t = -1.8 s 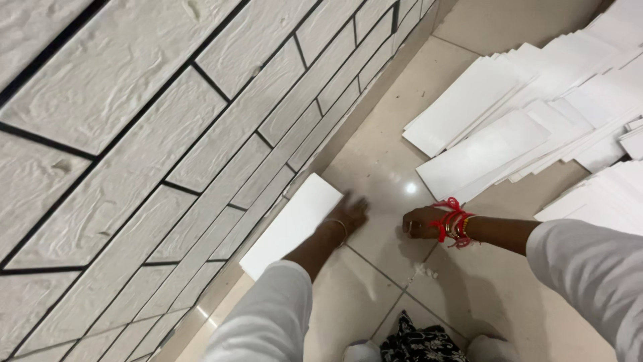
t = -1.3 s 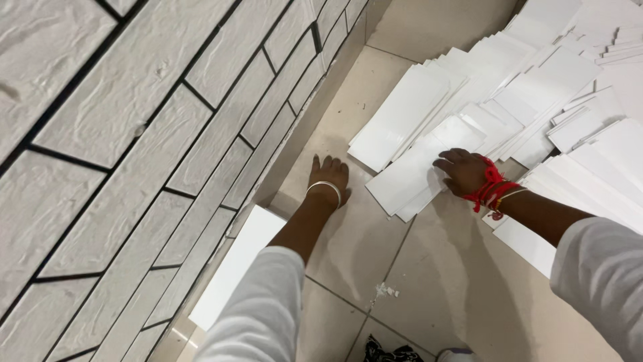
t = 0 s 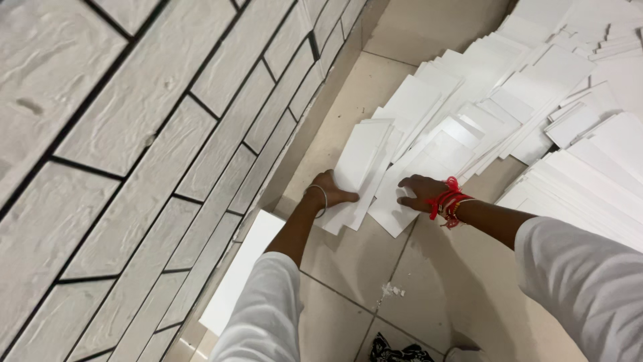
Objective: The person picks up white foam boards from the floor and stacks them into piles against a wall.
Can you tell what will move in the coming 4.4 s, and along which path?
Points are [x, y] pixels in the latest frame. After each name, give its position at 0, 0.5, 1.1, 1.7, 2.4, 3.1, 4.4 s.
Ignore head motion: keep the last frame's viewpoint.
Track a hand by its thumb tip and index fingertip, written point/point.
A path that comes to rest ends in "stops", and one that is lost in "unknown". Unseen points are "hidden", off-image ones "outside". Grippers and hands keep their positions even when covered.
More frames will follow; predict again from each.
bunch of white foam boards: [357, 171] [351, 170] [317, 206] [249, 278] [243, 271] [250, 277] [250, 277]
bunch of white foam boards: hidden hidden hidden [360, 181] [360, 181] [361, 162] [363, 159]
left hand: [358, 201]/[333, 178] [356, 188]/[319, 148] [349, 213]/[297, 175] [294, 280]/[251, 239] [288, 262]/[293, 224] [380, 181]/[345, 146] [381, 201]/[338, 146]
right hand: [401, 201]/[402, 185] [370, 175]/[369, 169] [333, 222]/[333, 212] [308, 298]/[304, 288] [370, 246]/[364, 242] [443, 182]/[457, 132] [388, 137]/[384, 138]

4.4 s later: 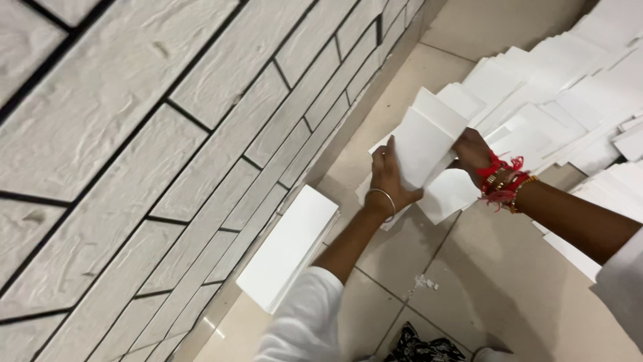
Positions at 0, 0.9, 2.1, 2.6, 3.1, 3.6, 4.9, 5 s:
bunch of white foam boards: [420, 149] [399, 263] [391, 227] [370, 210] [363, 203] [366, 207] [357, 202] [357, 202]
left hand: [425, 195]/[389, 135] [387, 265]/[362, 234] [409, 261]/[359, 231] [316, 245]/[291, 224] [321, 244]/[293, 223] [321, 246]/[296, 224] [536, 235]/[509, 214] [604, 266]/[565, 241]
right hand: [442, 131]/[435, 132] [390, 260]/[381, 244] [423, 252]/[419, 238] [397, 222]/[394, 193] [390, 248]/[384, 194] [387, 253]/[379, 202] outside outside

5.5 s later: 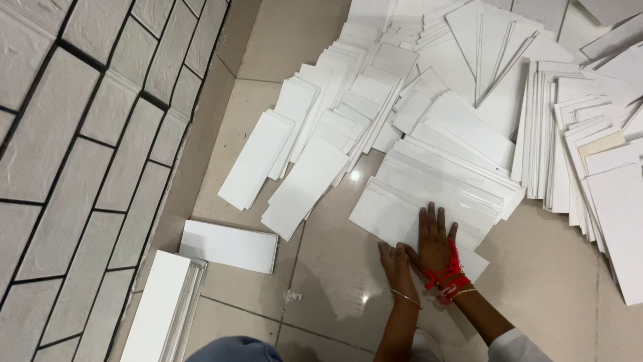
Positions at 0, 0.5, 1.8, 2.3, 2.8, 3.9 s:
bunch of white foam boards: [417, 233] [412, 240] [307, 276] [314, 269] [227, 242] [227, 247]
left hand: [400, 246]/[382, 242] [389, 255]/[374, 249] [292, 319]/[280, 311] [287, 307]/[279, 302] [239, 275]/[228, 275] [361, 252]/[359, 244]
right hand: [403, 247]/[425, 209] [403, 243]/[415, 218] [317, 286]/[309, 272] [316, 282]/[312, 265] [253, 240]/[249, 224] [412, 232]/[431, 200]

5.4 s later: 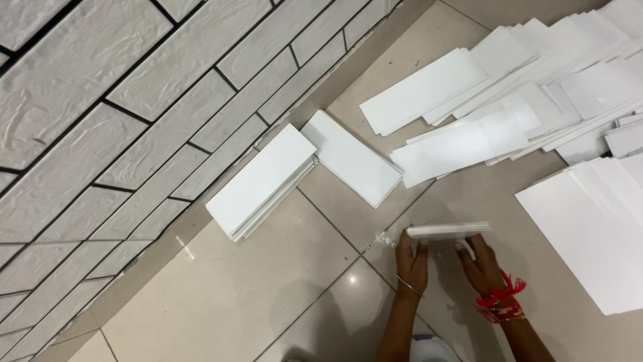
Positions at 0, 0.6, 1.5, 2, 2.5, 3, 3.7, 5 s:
bunch of white foam boards: [448, 231] [375, 163] [357, 157] [350, 155] [350, 155] [350, 155] [350, 155] hidden
bunch of white foam boards: hidden hidden [573, 226] [584, 229] [530, 235] [510, 232] [472, 237] [379, 178]
left hand: [426, 236]/[429, 230] [381, 187]/[360, 182] [372, 187]/[355, 180] [487, 243]/[481, 232] [514, 257]/[500, 243] [501, 255]/[483, 238] [460, 238]/[438, 224] [374, 188]/[353, 186]
right hand: [459, 245]/[457, 235] [414, 177]/[407, 168] [386, 210]/[396, 179] [572, 235]/[606, 213] [509, 244]/[564, 233] [502, 238]/[534, 235] [473, 239]/[476, 228] [421, 198]/[417, 194]

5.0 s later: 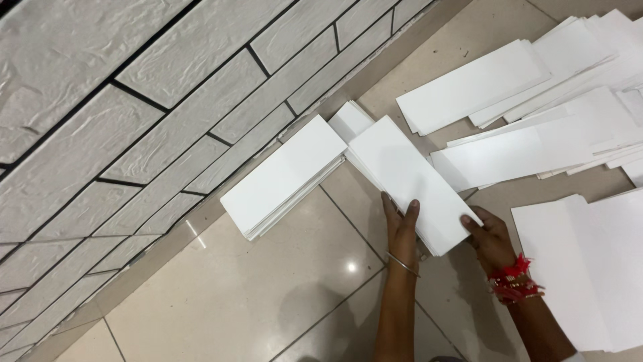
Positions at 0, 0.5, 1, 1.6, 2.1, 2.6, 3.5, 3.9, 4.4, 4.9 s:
bunch of white foam boards: [283, 174] [283, 174] [283, 174] [272, 188] [276, 176] stops
bunch of white foam boards: [414, 185] [382, 155] [377, 153] [377, 153] [377, 153] [377, 153] [377, 153] [377, 153] [377, 153] hidden
bunch of white foam boards: hidden hidden hidden hidden [562, 266] [574, 267] [545, 245] [571, 265] [468, 227] [385, 160]
left hand: [418, 201]/[387, 192] [416, 207]/[390, 195] [312, 215]/[293, 214] [227, 248]/[224, 233] [341, 216]/[325, 200] [549, 279]/[518, 260] [546, 290]/[513, 262] [526, 275]/[520, 263] [465, 252]/[462, 241] [395, 206]/[372, 196]
right hand: [462, 215]/[455, 208] [421, 175]/[427, 165] [378, 161]/[376, 144] [298, 152]/[316, 137] [427, 196]/[433, 171] [609, 279]/outside [546, 270]/[560, 262] [535, 278]/[538, 262] [490, 271]/[486, 261] [430, 189]/[433, 174]

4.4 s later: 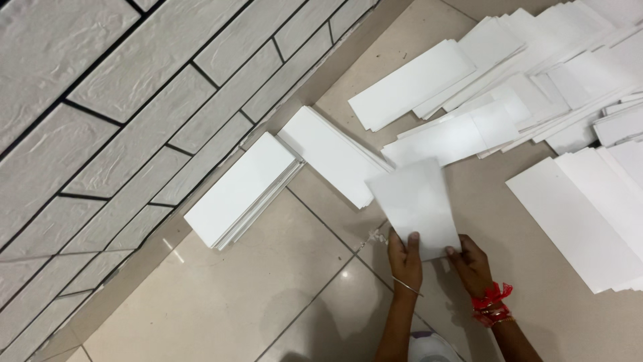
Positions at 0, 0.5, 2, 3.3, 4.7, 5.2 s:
bunch of white foam boards: [417, 208] [334, 158] [340, 155] [340, 155] hidden hidden
bunch of white foam boards: [573, 223] [573, 223] [576, 220] [465, 225] [336, 157] [321, 161]
left hand: [414, 231]/[413, 222] [348, 199]/[330, 194] [514, 247]/[506, 239] [466, 239]/[449, 222] [361, 203]/[340, 196] [357, 197]/[328, 193]
right hand: [448, 248]/[445, 240] [380, 179]/[383, 166] [594, 226]/outside [483, 242]/[481, 228] [384, 181]/[386, 159] [362, 184]/[358, 156]

